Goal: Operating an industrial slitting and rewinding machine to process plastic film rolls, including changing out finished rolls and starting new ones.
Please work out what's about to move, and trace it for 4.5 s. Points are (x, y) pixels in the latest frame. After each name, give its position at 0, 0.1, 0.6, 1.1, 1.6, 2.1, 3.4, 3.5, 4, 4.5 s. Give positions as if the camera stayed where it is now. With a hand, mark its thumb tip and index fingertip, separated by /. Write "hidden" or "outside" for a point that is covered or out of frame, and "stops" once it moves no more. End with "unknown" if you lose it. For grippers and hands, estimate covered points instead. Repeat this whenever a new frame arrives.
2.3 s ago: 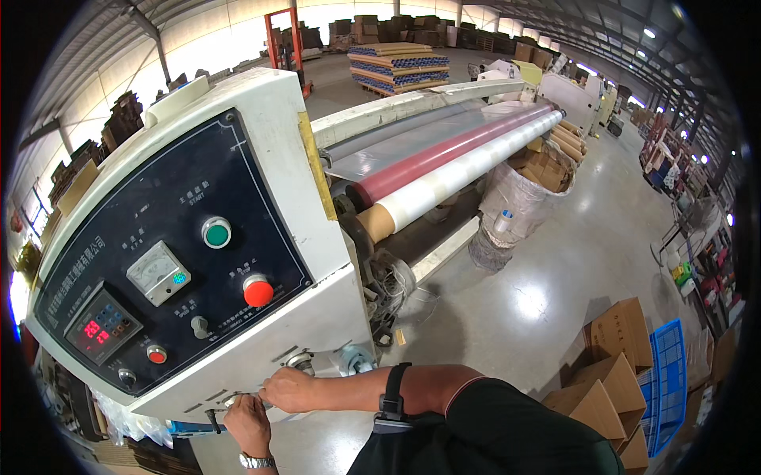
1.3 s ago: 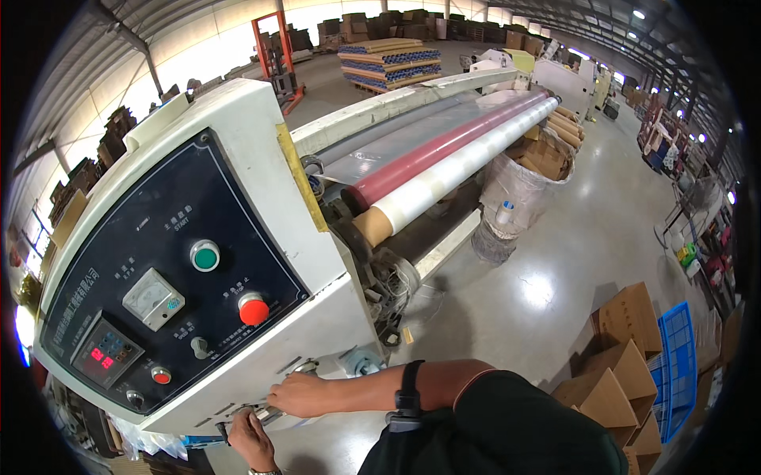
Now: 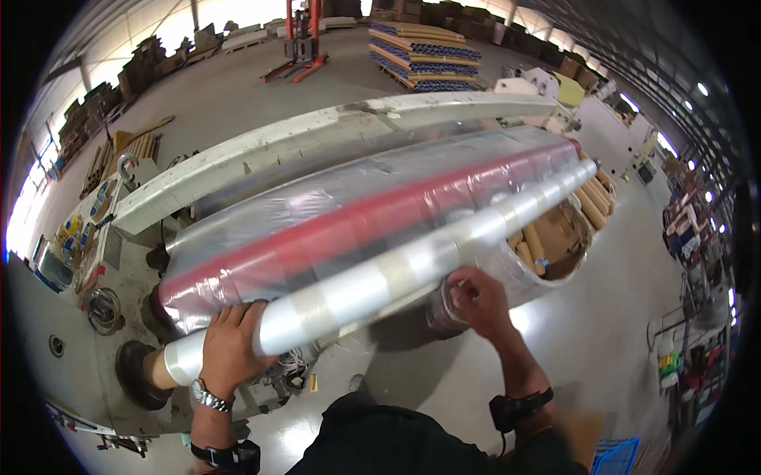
white plastic film roll: (398, 273) (383, 286) (382, 304) (344, 323) (344, 323) (344, 323) (344, 323) (448, 280) (368, 303) (364, 320)
metal cutting knife: hidden hidden hidden (304, 238) (188, 328) hidden hidden (480, 122) hidden hidden
left hand: (272, 357)/(264, 306) (272, 357)/(266, 305) (272, 352)/(260, 309) (187, 330)/(171, 319) (175, 331)/(168, 326) (146, 343)/(147, 344) (392, 251)/(383, 243) (416, 251)/(405, 236) (270, 352)/(263, 336) (273, 351)/(267, 338)
right hand: (457, 291)/(456, 281) (461, 231)/(460, 220) (388, 117)/(389, 127) (323, 219)/(319, 221) (200, 322)/(198, 322) (336, 281)/(339, 281) (556, 127)/(553, 126) (494, 119)/(487, 118) (452, 147)/(441, 142) (536, 221)/(509, 209)

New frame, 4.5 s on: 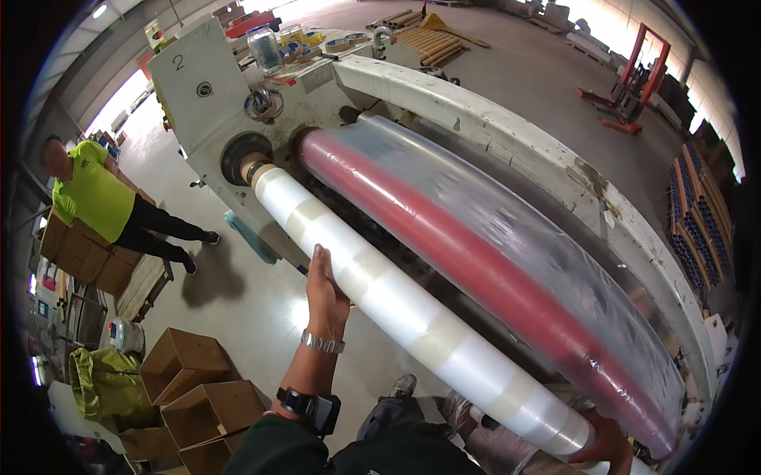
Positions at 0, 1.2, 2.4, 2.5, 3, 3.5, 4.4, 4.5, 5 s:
white plastic film roll: (410, 321) (622, 417) hidden hidden hidden hidden hidden hidden hidden
left hand: (313, 247)/(331, 239) (562, 430)/(556, 400) unknown
right hand: (565, 461)/(577, 422) (641, 469)/(654, 445) unknown

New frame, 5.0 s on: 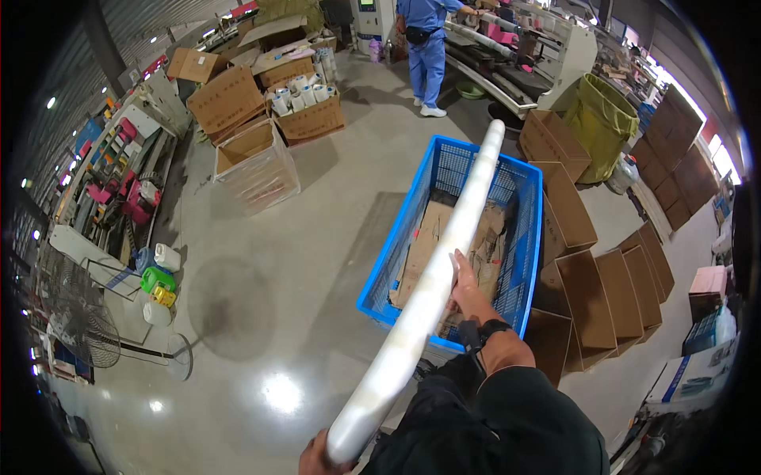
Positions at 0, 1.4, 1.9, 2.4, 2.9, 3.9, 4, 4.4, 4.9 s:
white plastic film roll: (438, 279) hidden hidden hidden (522, 197) stops
left hand: (355, 458)/(330, 427) outside unknown

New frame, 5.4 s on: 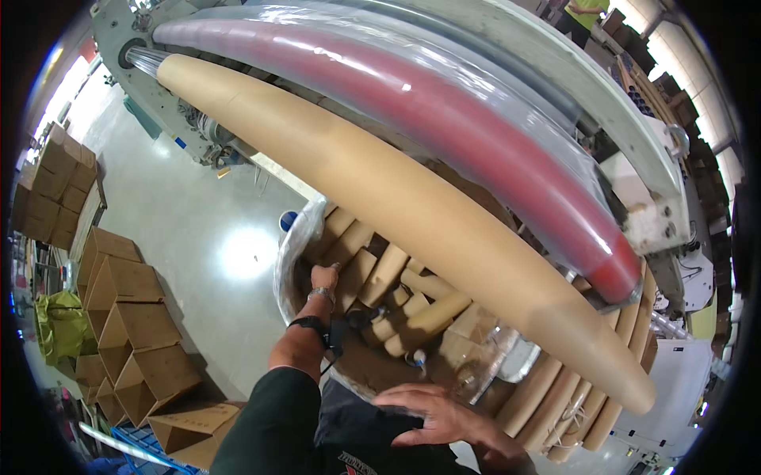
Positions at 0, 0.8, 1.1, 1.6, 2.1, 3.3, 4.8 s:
long cardboard core tube: (410, 208) (410, 208) (410, 208) (456, 244) (338, 184) (160, 68) (155, 66)
short cardboard tube with blue lining: hidden (375, 295) (485, 397) (613, 418) (618, 360) (329, 141) (329, 141)
left hand: (340, 270)/(326, 263) (340, 321)/(335, 318) (469, 414)/(478, 392) (382, 225)/(431, 170) (224, 115)/(245, 72) (135, 91)/(135, 72) (99, 77)/(103, 78)
right hand: (415, 416)/(402, 383) (408, 390)/(416, 346) (484, 419)/(514, 373) (598, 439)/(627, 416) (555, 360)/(587, 304) (168, 89)/(186, 50) (169, 39)/(187, 19)

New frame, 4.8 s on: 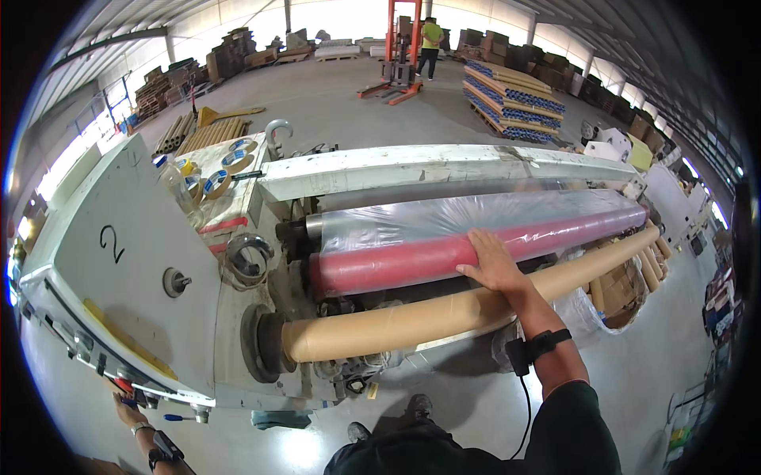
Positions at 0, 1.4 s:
left hand: (113, 390)/(120, 387) (105, 383)/(86, 369)
right hand: (462, 269)/(473, 233) (471, 255)/(479, 232)

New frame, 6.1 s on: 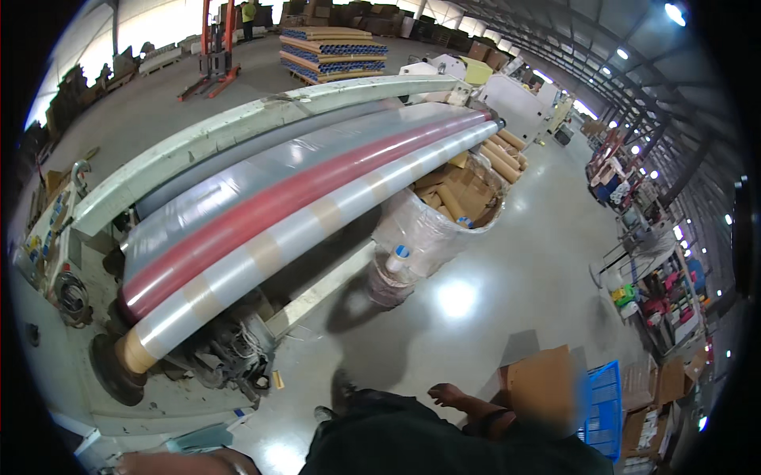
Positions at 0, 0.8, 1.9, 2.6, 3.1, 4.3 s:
left hand: outside (323, 432)/(316, 429) (308, 420)/(303, 417) (313, 442)/(305, 437) (319, 408)/(309, 405) (393, 288)/(387, 288)
right hand: (428, 394)/(426, 393) (445, 352)/(444, 356) (425, 346)/(422, 347) (433, 363)/(430, 366) (452, 358)/(449, 364) (497, 305)/(492, 311)

